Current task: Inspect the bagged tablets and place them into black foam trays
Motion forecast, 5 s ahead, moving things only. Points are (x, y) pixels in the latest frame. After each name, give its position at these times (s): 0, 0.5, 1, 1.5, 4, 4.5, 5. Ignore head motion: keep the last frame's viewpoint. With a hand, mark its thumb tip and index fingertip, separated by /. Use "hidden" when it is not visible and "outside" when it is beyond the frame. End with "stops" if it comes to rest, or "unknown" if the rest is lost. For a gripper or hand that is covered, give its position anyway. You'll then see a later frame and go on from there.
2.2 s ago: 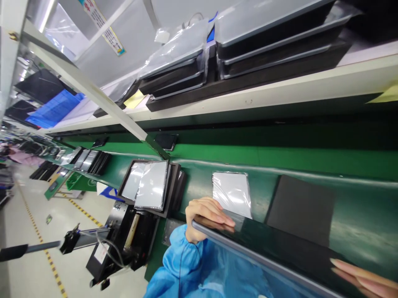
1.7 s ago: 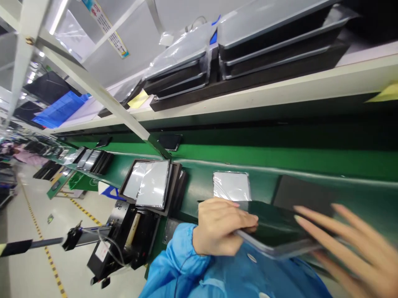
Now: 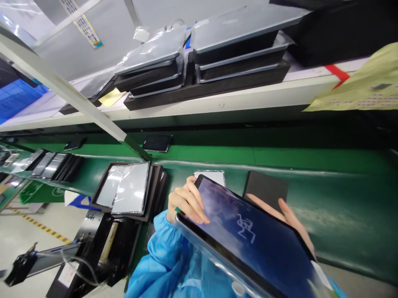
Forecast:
bagged tablet with grey back: (249, 236) (229, 207) (242, 222) (244, 222) (96, 190) (106, 186) (116, 185)
left hand: (192, 216)/(193, 221) (203, 178)/(198, 166) (210, 187)/(195, 166) (214, 189)/(198, 167) (80, 185)/(81, 186) (93, 183)/(93, 185) (97, 190)/(96, 185)
right hand: (279, 206)/(244, 198) (252, 217)/(266, 175) (263, 221)/(288, 180) (264, 216)/(288, 172) unknown

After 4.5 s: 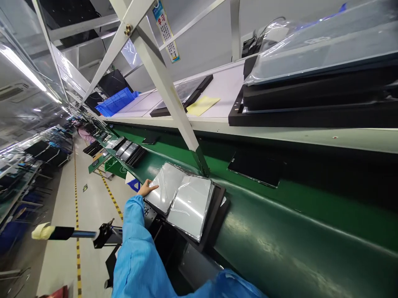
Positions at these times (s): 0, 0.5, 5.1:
bagged tablet with grey back: (165, 187) (184, 199) hidden
silver tablet in clear bag: (191, 206) hidden (205, 211)
left hand: (157, 181)/(156, 181) (170, 199)/(165, 189) (191, 207)/(187, 201)

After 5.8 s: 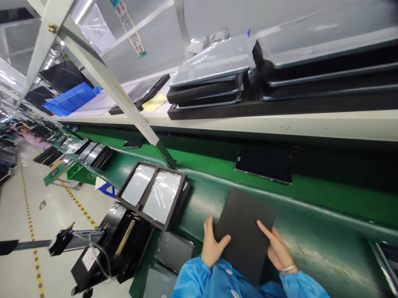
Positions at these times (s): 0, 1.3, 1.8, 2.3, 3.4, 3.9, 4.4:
black foam pad: (244, 234) hidden hidden outside outside stops
bagged tablet with logo and white label: (264, 164) (264, 164) (264, 164) (264, 164) (264, 164) (333, 171) (276, 220)
silver tablet in clear bag: (211, 62) (211, 62) (212, 52) (215, 56) outside stops
left hand: (225, 232)/(215, 215) (216, 218)/(222, 206) (217, 74)/(191, 58) (200, 84)/(212, 64) unknown

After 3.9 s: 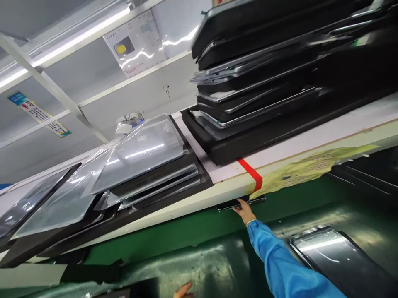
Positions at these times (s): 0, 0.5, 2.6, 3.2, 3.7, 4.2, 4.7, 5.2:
bagged tablet with logo and white label: (241, 203) (244, 294) outside outside outside hidden hidden outside
right hand: (235, 194)/(234, 195) (249, 288)/(248, 279) unknown

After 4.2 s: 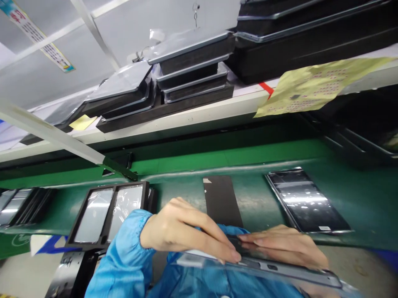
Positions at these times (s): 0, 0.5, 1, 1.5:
bagged tablet with logo and white label: (261, 267) (261, 259) (232, 236) (215, 223)
left hand: (220, 250)/(243, 265) outside/(234, 257) (164, 223)/(181, 188) (169, 218)/(168, 217)
right hand: (276, 258)/(255, 243) (266, 256)/(252, 243) unknown

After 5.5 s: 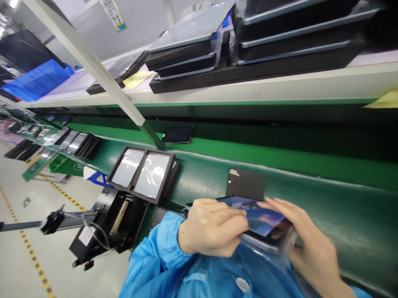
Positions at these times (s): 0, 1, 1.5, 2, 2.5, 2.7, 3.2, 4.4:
bagged tablet with logo and white label: (252, 222) (315, 213) (328, 256) (262, 217) (266, 223) (270, 222) (262, 214) (246, 189)
left hand: (241, 224)/(250, 229) (247, 218)/(238, 204) (245, 224)/(249, 215) (237, 192)/(223, 168) (238, 196)/(214, 166) (241, 198)/(216, 167) (243, 193)/(216, 164) (239, 180)/(235, 177)
right hand: (277, 225)/(267, 211) (293, 205)/(281, 214) (277, 221)/(276, 217) (380, 249)/outside (364, 230)/(335, 181) (381, 222)/(332, 174) (351, 204)/(319, 170) (261, 181)/(260, 181)

